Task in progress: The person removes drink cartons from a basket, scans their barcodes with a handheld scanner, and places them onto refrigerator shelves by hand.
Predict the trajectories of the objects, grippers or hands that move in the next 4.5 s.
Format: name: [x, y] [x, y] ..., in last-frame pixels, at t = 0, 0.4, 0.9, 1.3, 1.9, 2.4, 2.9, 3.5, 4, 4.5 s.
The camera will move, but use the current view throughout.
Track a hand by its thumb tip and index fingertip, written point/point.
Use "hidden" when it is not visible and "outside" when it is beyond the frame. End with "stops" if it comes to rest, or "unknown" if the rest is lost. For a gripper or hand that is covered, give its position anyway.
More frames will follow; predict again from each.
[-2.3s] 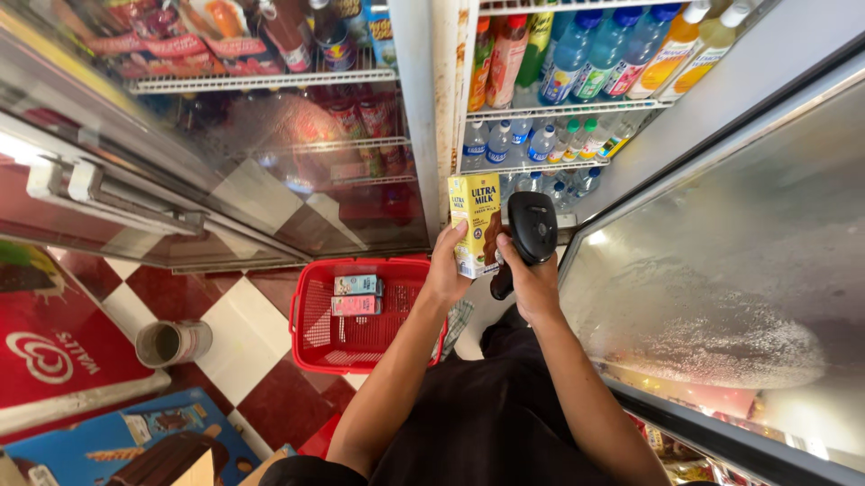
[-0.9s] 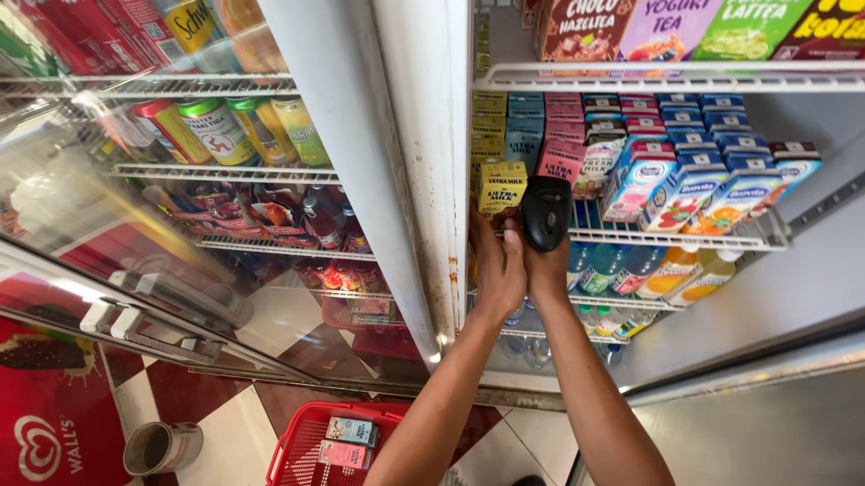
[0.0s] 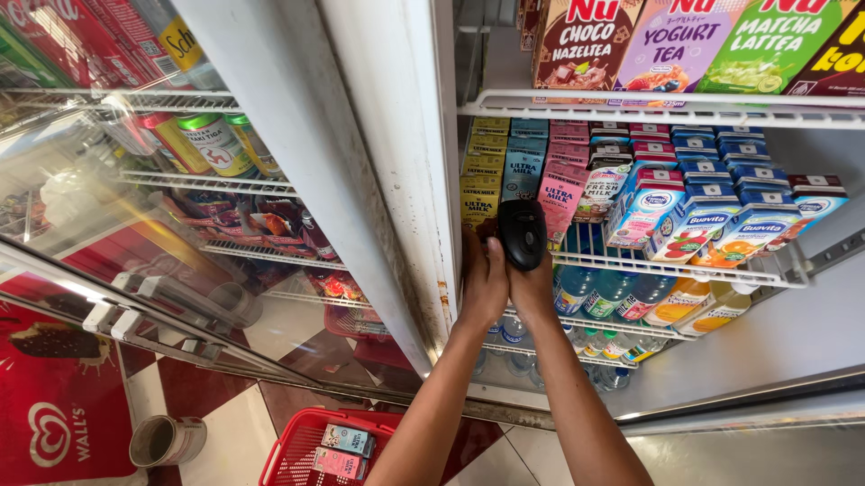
black handheld barcode scanner: [522, 235] [521, 249] [499, 397] outside outside outside outside [380, 477] outside outside
yellow Ultra Milk carton: [478, 211] [503, 232] stops
pink Ultra Milk carton: [339, 463] [339, 463] [339, 463] [339, 463] [339, 463] [337, 457] [336, 452] [309, 477] outside outside
left hand: [493, 241]/[468, 227] [504, 270]/[471, 236] [439, 429]/[446, 405] outside [363, 471]/[353, 477] [363, 457]/[361, 470] [358, 454]/[365, 466] outside outside outside
right hand: [497, 248]/[506, 228] [497, 261]/[500, 244] [468, 392]/[469, 389] outside outside outside outside outside/[369, 483] outside/[392, 485] outside

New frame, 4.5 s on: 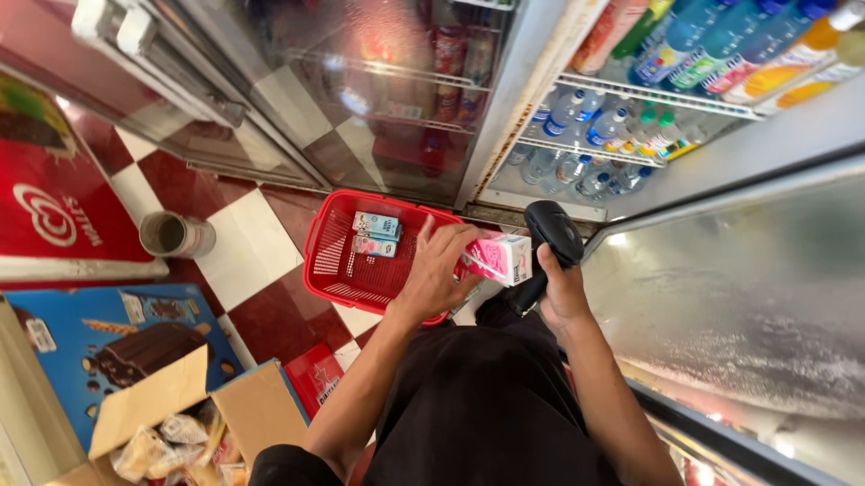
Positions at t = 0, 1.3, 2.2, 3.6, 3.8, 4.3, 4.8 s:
black handheld barcode scanner: [551, 240] [613, 242] [571, 276] [689, 177] [705, 151] [764, 9] outside
pink Ultra Milk carton: [496, 258] [557, 275] [542, 243] [664, 114] [674, 79] outside outside
left hand: [482, 273]/[483, 231] [501, 252]/[535, 248] [544, 253]/[539, 226] [645, 149]/[643, 89] [670, 123]/[674, 82] outside outside
right hand: [545, 244]/[536, 223] [581, 256]/[593, 228] [540, 293]/[540, 292] [648, 185]/[670, 154] [666, 157]/[687, 128] [714, 8]/[727, 3] outside

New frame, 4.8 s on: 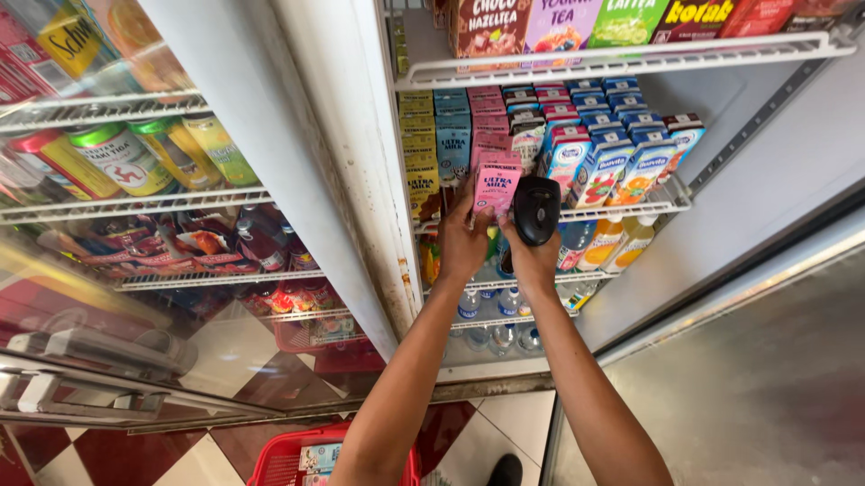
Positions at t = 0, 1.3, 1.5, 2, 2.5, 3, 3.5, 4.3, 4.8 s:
black handheld barcode scanner: [535, 212] [534, 191] [537, 190] [535, 188] [542, 205] [502, 371] outside [380, 479] [379, 482]
left hand: [490, 208]/[478, 170] [488, 192]/[474, 162] [490, 190]/[475, 160] [488, 192]/[476, 161] [496, 203]/[483, 173] [464, 406]/[465, 395] outside [364, 459]/[364, 462] [353, 462]/[358, 463]
right hand: [504, 220]/[511, 213] [505, 210]/[515, 192] [506, 209]/[519, 186] [505, 207]/[517, 187] [513, 213]/[527, 202] [473, 370]/[473, 358] outside outside outside

